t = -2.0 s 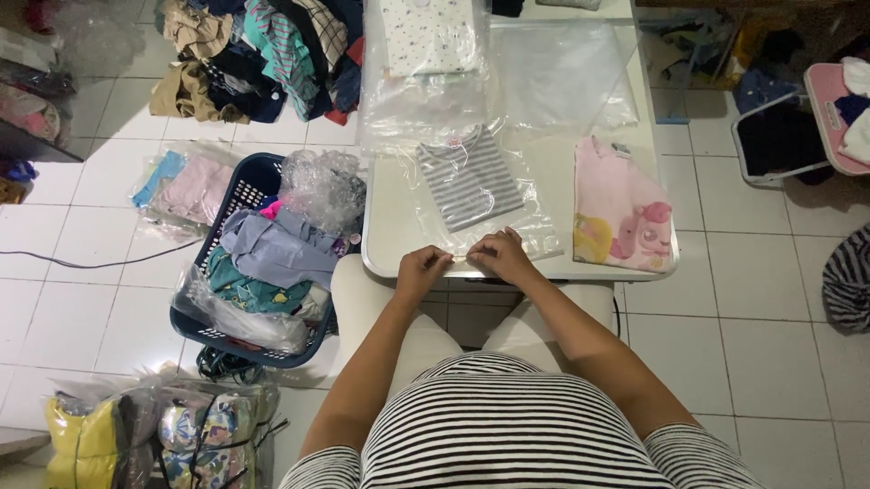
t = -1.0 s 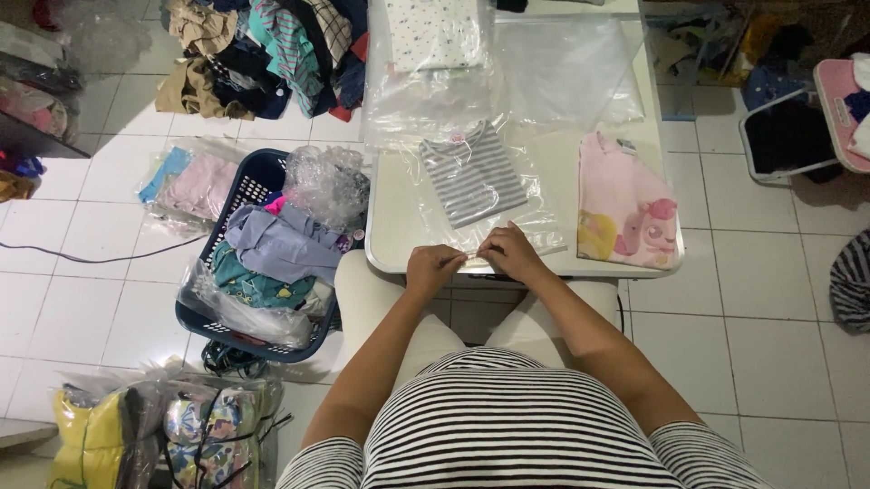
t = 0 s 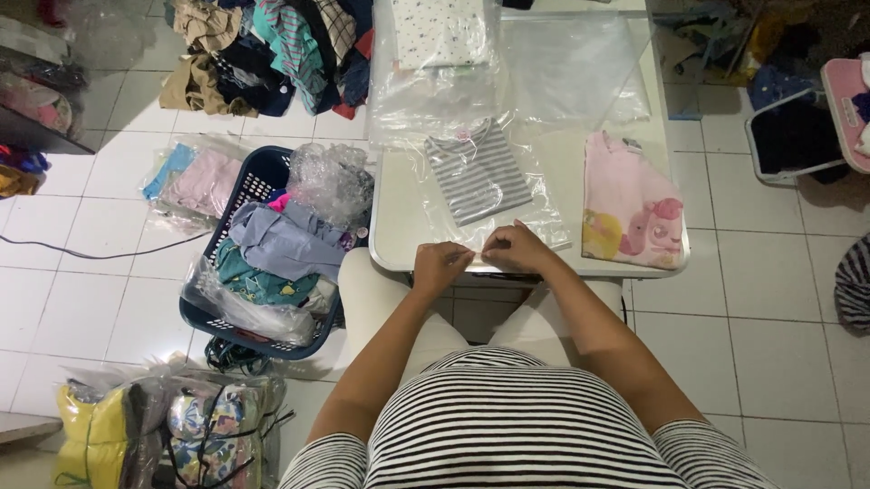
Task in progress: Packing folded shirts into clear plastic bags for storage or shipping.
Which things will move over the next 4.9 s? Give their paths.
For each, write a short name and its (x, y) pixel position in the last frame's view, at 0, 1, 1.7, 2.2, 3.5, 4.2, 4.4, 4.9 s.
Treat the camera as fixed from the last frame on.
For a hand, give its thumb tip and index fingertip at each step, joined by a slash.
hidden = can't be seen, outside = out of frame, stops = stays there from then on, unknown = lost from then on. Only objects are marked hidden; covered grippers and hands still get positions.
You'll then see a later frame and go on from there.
right hand: (488, 254)/(487, 251) (501, 253)/(501, 249) (511, 253)/(510, 251) (505, 253)/(505, 251) (526, 252)/(527, 251) (551, 256)/(549, 248) (557, 253)/(555, 247) (560, 253)/(557, 247)

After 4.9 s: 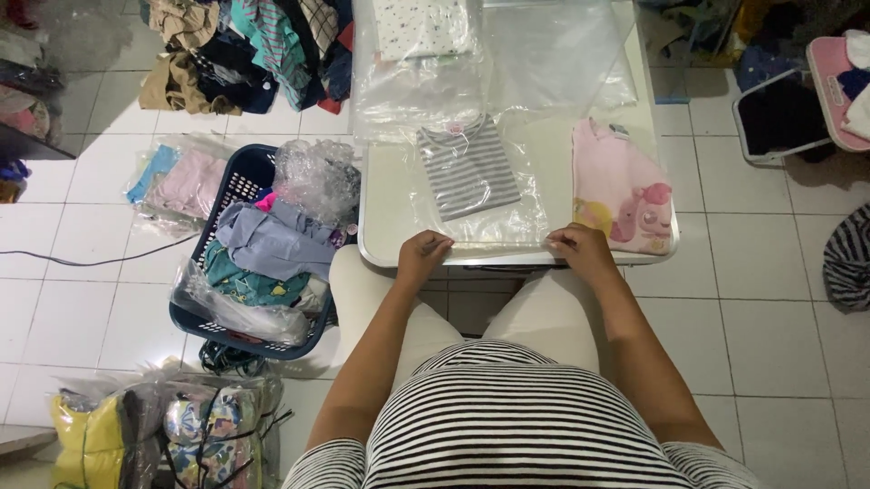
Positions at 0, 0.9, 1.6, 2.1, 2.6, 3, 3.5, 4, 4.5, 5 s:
right hand: (554, 246)/(550, 240) (540, 245)/(539, 241) (535, 245)/(535, 243) (524, 246)/(526, 246) (474, 249)/(473, 248) (466, 251)/(471, 251) (513, 248)/(521, 246) (545, 245)/(558, 249) (529, 245)/(552, 213) (473, 252)/(473, 249)

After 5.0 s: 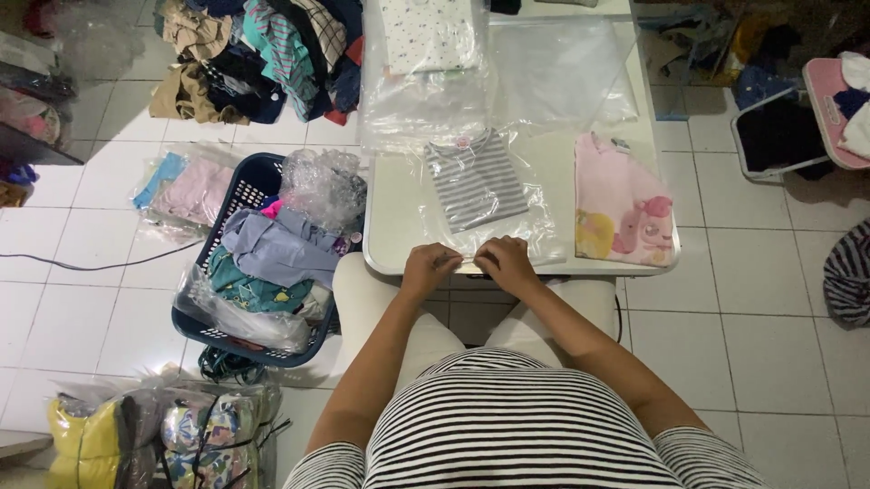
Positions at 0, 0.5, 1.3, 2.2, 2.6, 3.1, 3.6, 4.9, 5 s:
left hand: (459, 262)/(457, 258) (448, 254)/(444, 258) (446, 251)/(442, 256) (446, 250)/(442, 255) (446, 250)/(443, 254) (446, 251)/(443, 255) (446, 250)/(442, 254) (449, 258)/(443, 256) (450, 259)/(443, 256)

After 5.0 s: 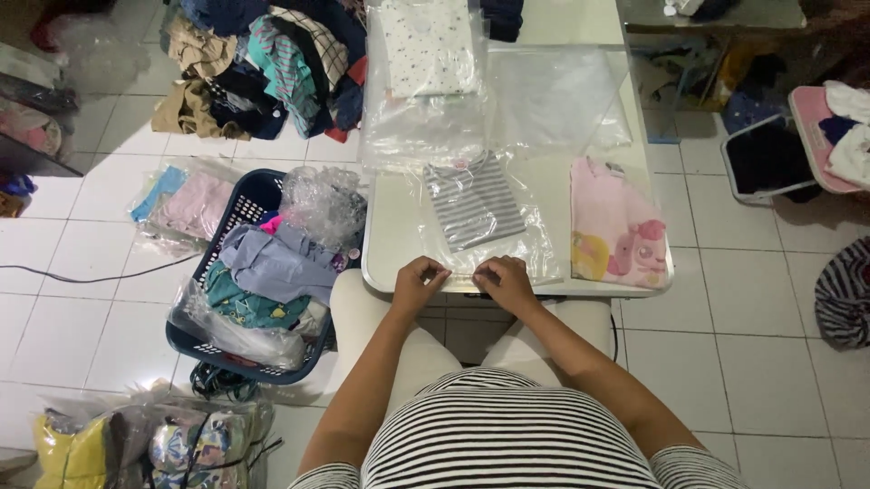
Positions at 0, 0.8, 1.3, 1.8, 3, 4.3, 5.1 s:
striped shirt in clear plastic bag: (476, 212) (478, 212) (478, 212) (477, 212) (477, 210) (473, 213) (494, 241)
left hand: (448, 275)/(441, 272) (448, 274)/(442, 271) (448, 275)/(443, 272) (448, 274)/(442, 272) (443, 266)/(443, 271) (429, 262)/(432, 263) (440, 251)/(408, 244)
right hand: (476, 275)/(476, 272) (476, 275)/(476, 272) (477, 275)/(476, 272) (477, 275)/(476, 271) (476, 273)/(476, 270) (489, 293)/(487, 294) (532, 272)/(557, 250)

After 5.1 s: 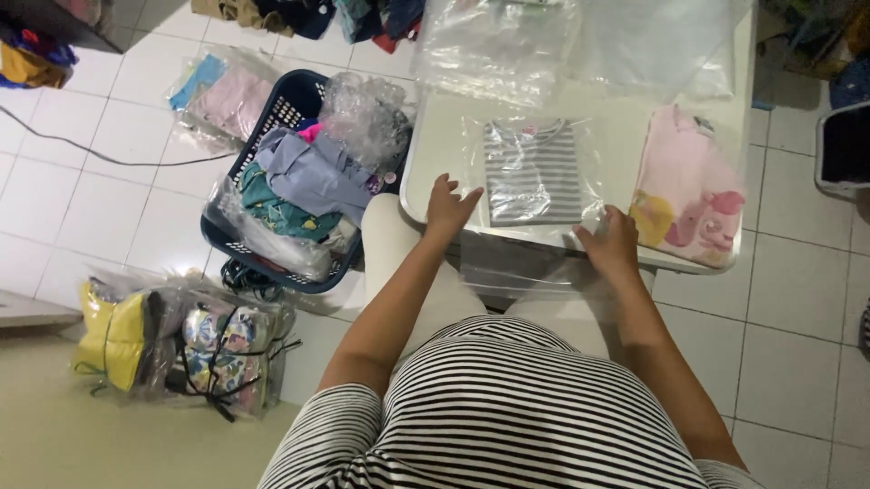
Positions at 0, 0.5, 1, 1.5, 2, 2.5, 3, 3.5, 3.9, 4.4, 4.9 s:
striped shirt in clear plastic bag: (533, 187) (541, 194) (512, 208) (346, 211) (217, 78) (257, 58) stops
folded pink cartoon shirt: (687, 190) (687, 190) (687, 190) (687, 190) (687, 190) (687, 190) (687, 190) (687, 190) (687, 190) (687, 190) (576, 219)
left hand: (480, 189)/(445, 177) (509, 186)/(489, 182) (471, 208)/(455, 208) (342, 204)/(336, 218) (186, 61)/(198, 59) (342, 165)/(316, 162) (357, 214)/(342, 212) (375, 170)/(365, 168) (475, 167)/(469, 157) (500, 199)/(498, 186) (562, 196)/(556, 211)
right hand: (576, 227)/(607, 207) (581, 222)/(596, 209) (557, 213)/(557, 179) (531, 179)/(528, 166) (527, 190)/(521, 183) (522, 194)/(519, 189) (524, 188)/(520, 184) (516, 206)/(512, 201) (557, 202)/(565, 181) (626, 217)/(630, 207) (576, 265)/(574, 251)

